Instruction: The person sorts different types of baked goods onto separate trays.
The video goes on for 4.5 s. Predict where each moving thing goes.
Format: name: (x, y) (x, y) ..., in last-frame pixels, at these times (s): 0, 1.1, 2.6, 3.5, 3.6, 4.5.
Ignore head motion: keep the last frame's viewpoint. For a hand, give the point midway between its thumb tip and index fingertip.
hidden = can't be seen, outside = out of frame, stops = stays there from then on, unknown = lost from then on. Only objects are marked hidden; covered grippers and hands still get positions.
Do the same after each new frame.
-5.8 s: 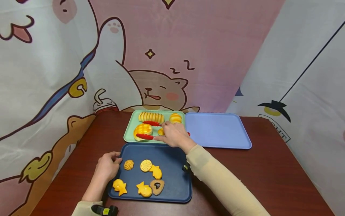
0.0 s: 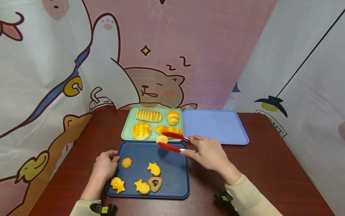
red-tipped metal tongs: (182, 143) (207, 133) (212, 137) (193, 146) (191, 146) (176, 163)
round dotted cracker: (162, 140) (189, 127) (197, 132) stops
right hand: (188, 146) (215, 135) (218, 139) (199, 148) (198, 148) (182, 166)

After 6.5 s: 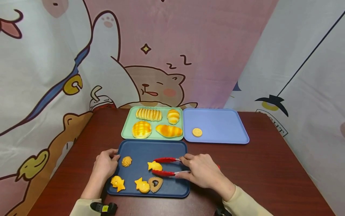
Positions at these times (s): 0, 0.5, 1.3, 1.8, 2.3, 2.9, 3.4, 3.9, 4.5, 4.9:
red-tipped metal tongs: (175, 167) (181, 157) (197, 139) (207, 134) (216, 133) (227, 134) (232, 135) (228, 136) (226, 135) (225, 135)
small yellow fish cookie: (155, 166) (161, 155) (178, 133) (189, 126) (198, 124) (210, 125) (215, 126) (212, 127) (210, 124) (208, 124)
right hand: (181, 168) (187, 159) (204, 141) (215, 137) (224, 135) (235, 136) (239, 138) (235, 138) (232, 137) (232, 137)

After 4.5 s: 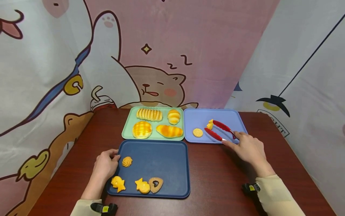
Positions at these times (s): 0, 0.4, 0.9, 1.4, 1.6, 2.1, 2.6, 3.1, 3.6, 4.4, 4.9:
red-tipped metal tongs: (226, 135) (226, 135) (219, 137) (204, 145) (198, 148) (182, 162) (167, 176) (165, 180) (164, 180) (167, 176) (179, 161)
plump yellow fish cookie: (143, 185) (143, 185) (143, 185) (143, 185) (143, 185) (143, 185) (143, 185) (143, 185) (143, 185) (144, 179) (157, 160)
left hand: (121, 153) (121, 153) (121, 155) (120, 159) (119, 160) (118, 159) (121, 160) (121, 160) (122, 159) (122, 158) (121, 156)
right hand: (233, 138) (233, 138) (227, 140) (211, 147) (205, 151) (189, 164) (173, 177) (171, 182) (170, 181) (172, 177) (185, 164)

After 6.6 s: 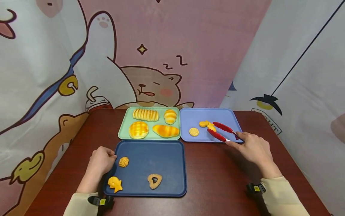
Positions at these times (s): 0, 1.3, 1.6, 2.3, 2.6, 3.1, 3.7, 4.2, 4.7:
red-tipped metal tongs: (229, 136) (223, 140) (210, 146) (189, 161) (181, 167) (175, 177) (174, 180) (174, 179) (178, 171)
plump yellow fish cookie: (211, 127) (215, 134) stops
brown heart cookie: (155, 181) (155, 181) (155, 181) (155, 181) (155, 181) (155, 181) (155, 181) (155, 179) (159, 170)
right hand: (236, 137) (231, 142) (218, 147) (196, 163) (187, 170) (181, 178) (180, 181) (180, 181) (184, 173)

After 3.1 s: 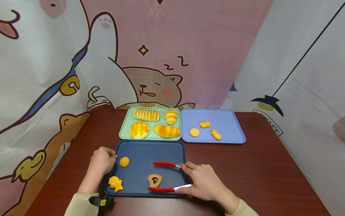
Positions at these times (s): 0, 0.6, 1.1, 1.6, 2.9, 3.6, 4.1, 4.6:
red-tipped metal tongs: (175, 178) (174, 180) (174, 180) (179, 171) (203, 149) (212, 143) (222, 139) (229, 139)
brown heart cookie: (155, 181) (155, 181) (155, 180) (160, 170) (185, 143) (196, 136) (207, 131) (215, 130)
right hand: (181, 179) (180, 181) (180, 181) (185, 174) (211, 151) (220, 145) (229, 141) (237, 142)

